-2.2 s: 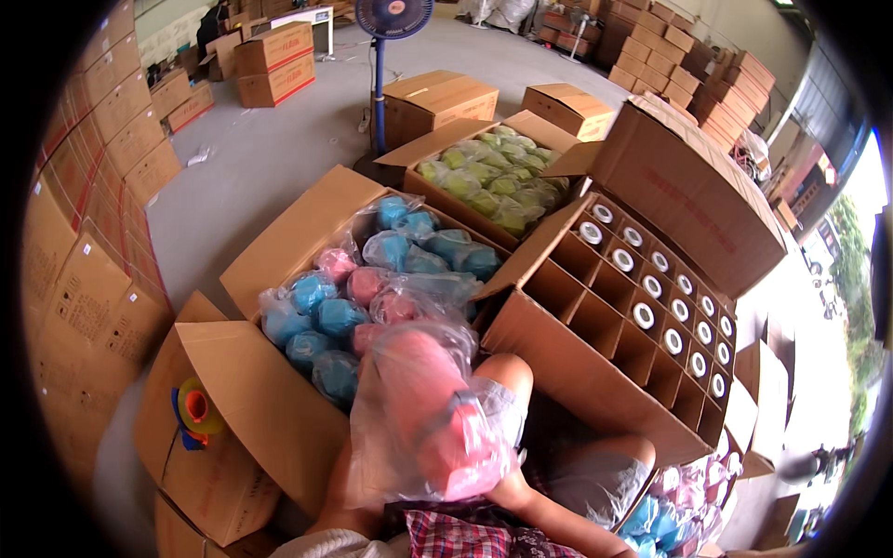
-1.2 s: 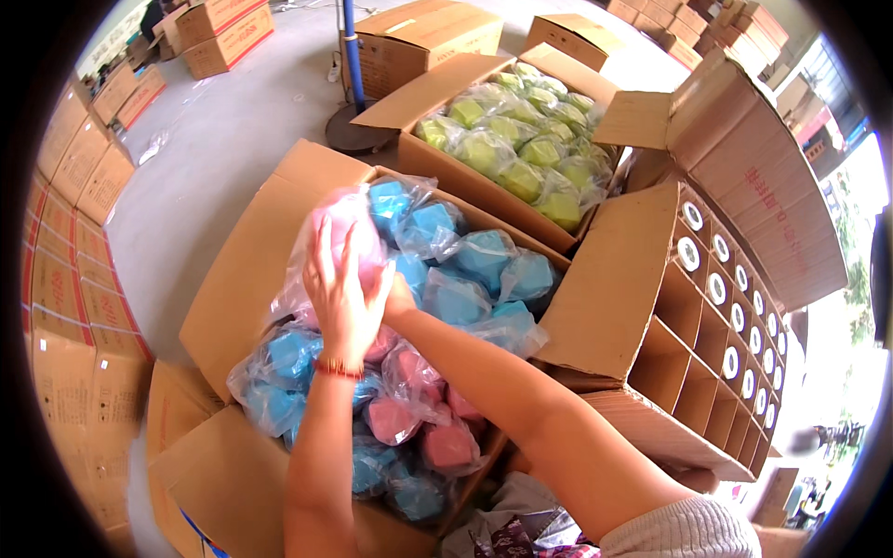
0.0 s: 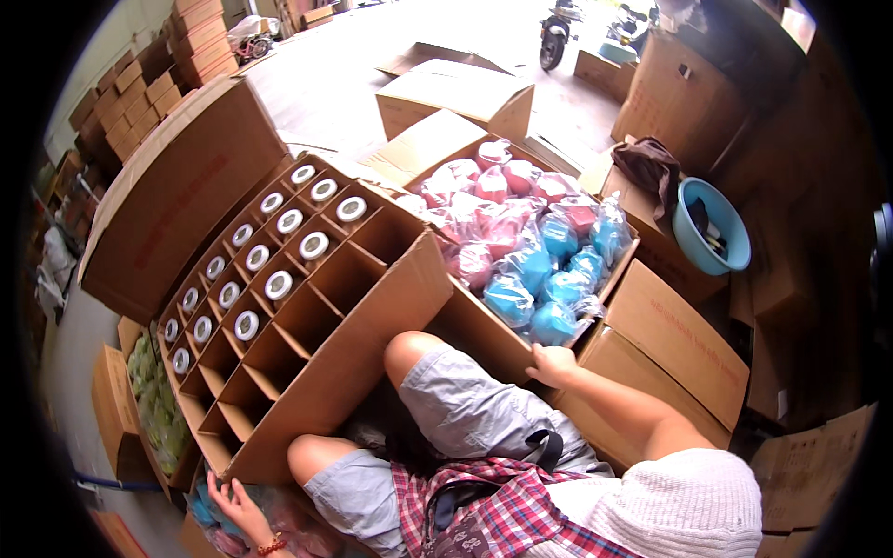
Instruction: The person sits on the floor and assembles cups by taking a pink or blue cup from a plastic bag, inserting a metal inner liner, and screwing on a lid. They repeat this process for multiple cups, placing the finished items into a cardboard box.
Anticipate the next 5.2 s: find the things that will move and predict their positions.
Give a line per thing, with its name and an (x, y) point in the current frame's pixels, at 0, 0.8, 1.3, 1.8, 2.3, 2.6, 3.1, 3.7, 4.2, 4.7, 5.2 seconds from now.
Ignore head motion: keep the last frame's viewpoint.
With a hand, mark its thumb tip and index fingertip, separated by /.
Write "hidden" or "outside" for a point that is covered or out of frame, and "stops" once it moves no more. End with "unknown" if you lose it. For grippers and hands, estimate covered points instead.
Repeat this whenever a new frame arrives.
pink flask in plastic bag: (579, 216) (579, 216) (579, 216) (579, 216) (572, 221) (574, 211) (570, 221) (565, 206) (568, 224) (363, 480) (356, 449)
gray-purple screw cap: hidden hidden hidden hidden hidden hidden hidden hidden hidden (292, 433) (303, 401)
left hand: (231, 483)/(213, 473) (364, 432)/(353, 413) (375, 440)/(370, 428) (375, 440)/(372, 428) (378, 447)/(375, 440) (388, 428)/(382, 418) (378, 445)/(375, 437) (371, 465)/(361, 452) (302, 347)/(307, 326) (313, 438)/(277, 442) (328, 424)/(276, 388)
right hand: (530, 370)/(539, 354) (593, 235)/(589, 224) (580, 255)/(577, 249) (565, 207)/(571, 221) (555, 207)/(560, 202) (573, 220)/(582, 221) (556, 239)/(562, 241) (555, 229)/(556, 235) (552, 264)/(538, 232) (349, 384)/(332, 374) (271, 349)/(302, 387)

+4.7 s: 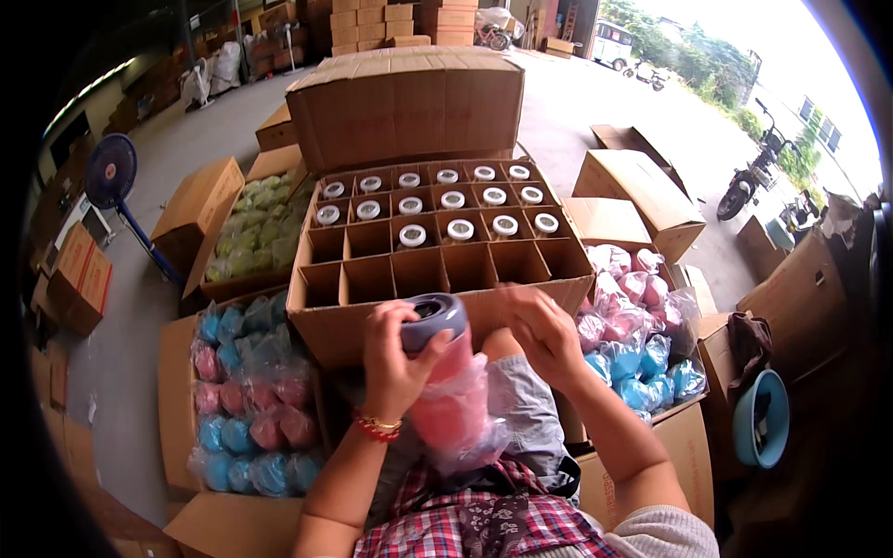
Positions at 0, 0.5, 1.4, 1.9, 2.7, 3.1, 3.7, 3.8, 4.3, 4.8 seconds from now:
pink flask in plastic bag: (449, 391) (459, 364) (460, 347) (463, 360) stops
gray-purple screw cap: (433, 319) (461, 307) (454, 274) (457, 279) (349, 242) (354, 240) (377, 219) (377, 227) (355, 226) (439, 260)
silver inner liner: (412, 236) (412, 236) (412, 236) (412, 236) (423, 241) (416, 221) (448, 238) (446, 247) (435, 302) (443, 300)
left hand: (446, 335)/(412, 317) (472, 333)/(455, 282) (438, 272)/(431, 242) (437, 301)/(435, 250) (364, 254)/(382, 246) (379, 242)/(408, 231) (412, 226)/(419, 216) (416, 237)/(418, 224) (364, 247)/(376, 228) (414, 268)/(425, 248)
right hand: (509, 320)/(504, 305) (460, 259)/(458, 301) (481, 245)/(441, 248) (483, 229)/(439, 243) (438, 257)/(426, 246) (445, 229)/(440, 217) (463, 178)/(456, 181) (461, 187)/(452, 192) (451, 297)/(436, 295) (467, 251)/(448, 250)

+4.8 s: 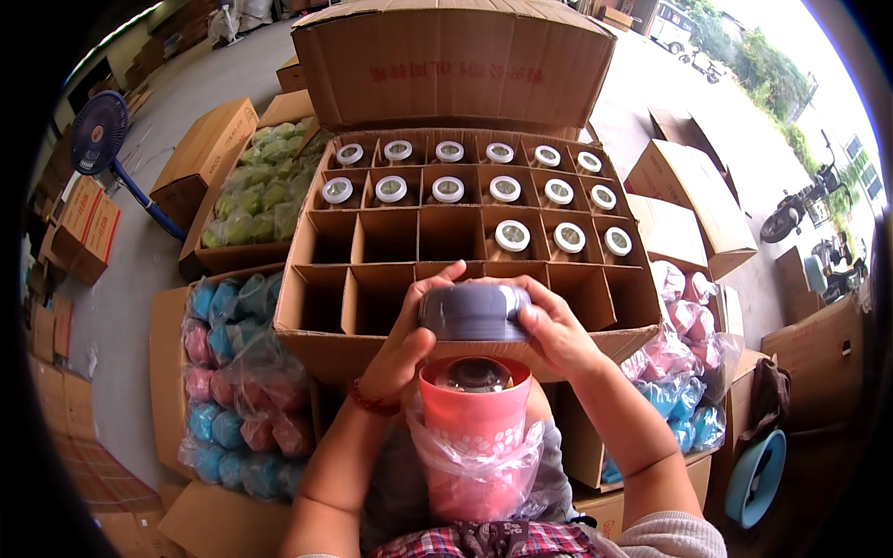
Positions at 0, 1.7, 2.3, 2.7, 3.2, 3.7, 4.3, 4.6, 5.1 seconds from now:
pink flask in plastic bag: (474, 439) (490, 446) (491, 436) (487, 427) (490, 421) (492, 422) (486, 452) (491, 458) (491, 520)
gray-purple screw cap: (474, 311) (511, 370) (501, 372) (509, 371) (502, 370) (509, 368) (491, 380) (498, 383) (545, 546)
left hand: (437, 328)/(456, 285) (503, 379)/(517, 356) (461, 363)/(481, 358) (483, 374)/(500, 363) (473, 375)/(493, 362) (470, 368)/(488, 358) (451, 392)/(478, 378) (443, 390)/(457, 332) (520, 429)/(542, 452)
right hand: (519, 308)/(488, 288) (529, 323)/(500, 327) (560, 333)/(522, 337) (539, 326)/(499, 336) (546, 311)/(498, 319) (555, 322)/(523, 337) (523, 334)/(487, 345) (522, 368)/(493, 370) (562, 552)/(571, 514)

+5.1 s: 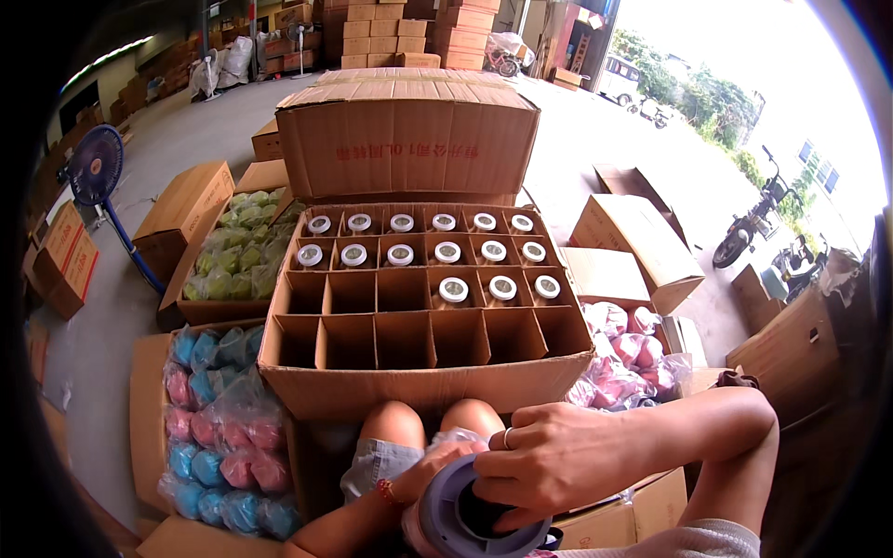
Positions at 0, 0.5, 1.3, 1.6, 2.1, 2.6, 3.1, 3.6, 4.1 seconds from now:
pink flask in plastic bag: (446, 516) (464, 493) (364, 427) (523, 398) (685, 419) (651, 417) hidden hidden hidden
gray-purple screw cap: (481, 509) (493, 436) (267, 382) (409, 365) hidden hidden hidden hidden hidden
pink flask in plastic bag: hidden hidden (655, 376) (655, 376) (655, 376) (655, 376) (659, 385) (654, 388) (701, 346)
left hand: (460, 434)/(484, 456) (429, 524)/(424, 498) (247, 375)/(257, 370) (380, 342)/(396, 334) (579, 439)/(572, 434) (571, 437)/(563, 430) (579, 442)/(573, 435) (581, 448)/(577, 438) (579, 410)/(575, 404)
right hand: (498, 516)/(497, 480) (501, 437)/(503, 424) (417, 522)/(410, 489) (542, 452)/(524, 445) (673, 428)/(667, 431) (631, 431)/(634, 440) (633, 387)/(631, 387) (636, 390)/(632, 387) (723, 330)/(721, 325)

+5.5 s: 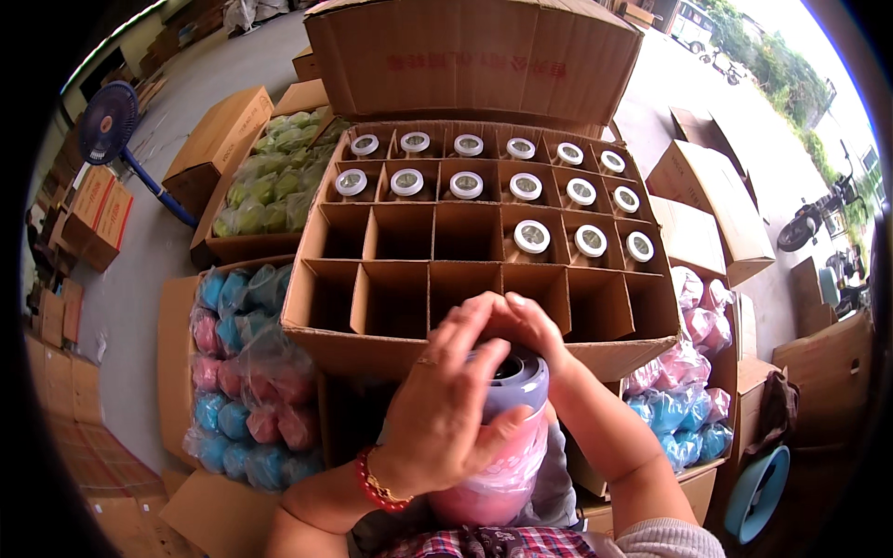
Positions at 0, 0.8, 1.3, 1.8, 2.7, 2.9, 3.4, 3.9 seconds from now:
pink flask in plastic bag: (491, 467) (510, 469) (511, 494) (499, 481) (478, 456) (492, 457) (492, 449) (492, 449)
gray-purple screw cap: (511, 384) (520, 378) (498, 368) (474, 354) (489, 371) (522, 356) (419, 220) (448, 202)
left hand: (531, 413)/(503, 339) (542, 471)/(576, 378) (607, 437)/(612, 380) (612, 429)/(634, 344) (420, 368)/(445, 295) (537, 408)/(537, 307) (386, 206)/(395, 200) (455, 209)/(426, 192)
right hand: (515, 292)/(467, 310) (504, 261)/(462, 282) (511, 276)/(466, 332) (514, 281)/(452, 304) (560, 284)/(503, 272) (504, 269)/(445, 278) (496, 248)/(475, 218) (465, 239)/(480, 185)

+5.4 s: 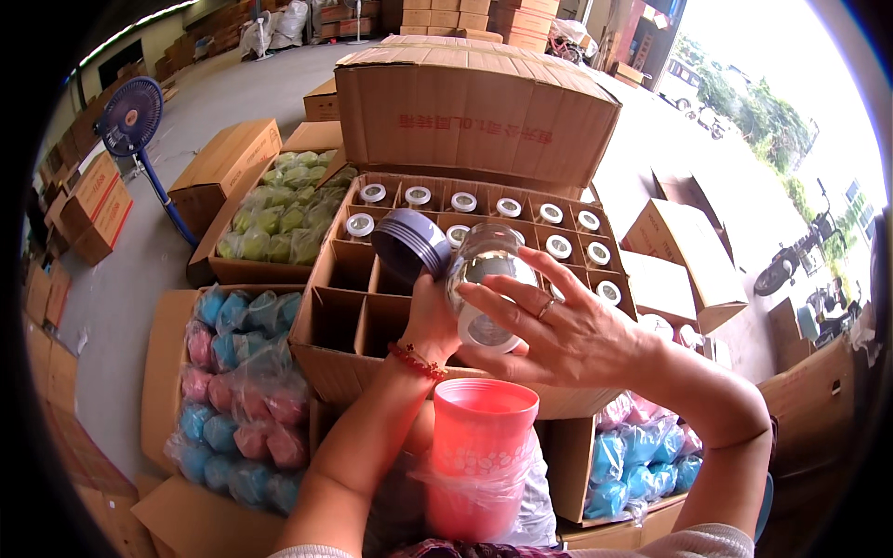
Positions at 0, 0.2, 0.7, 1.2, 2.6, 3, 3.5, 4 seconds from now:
pink flask in plastic bag: (480, 458) (480, 458) (480, 458) (480, 458) (481, 466) (473, 479) (480, 471) (473, 479)
gray-purple screw cap: (410, 244) (414, 231) (423, 266) (374, 265) (488, 394) (521, 389) (521, 385) (519, 392)
silver inner liner: (490, 286) (492, 273) (501, 315) (487, 369) hidden hidden hidden hidden
left hand: (443, 265)/(483, 249) (448, 250)/(495, 243) (460, 286)/(484, 273) (377, 293)/(397, 268) (455, 397)/(471, 379) (531, 388)/(528, 349) (534, 389)/(527, 344) (520, 381)/(525, 364)
right hand: (508, 351)/(471, 345) (509, 360)/(467, 352) (535, 230)/(516, 234) (515, 356)/(480, 314) (535, 416)/(501, 390) (520, 337)/(490, 344) (545, 336)/(510, 335) (547, 335)/(503, 330)

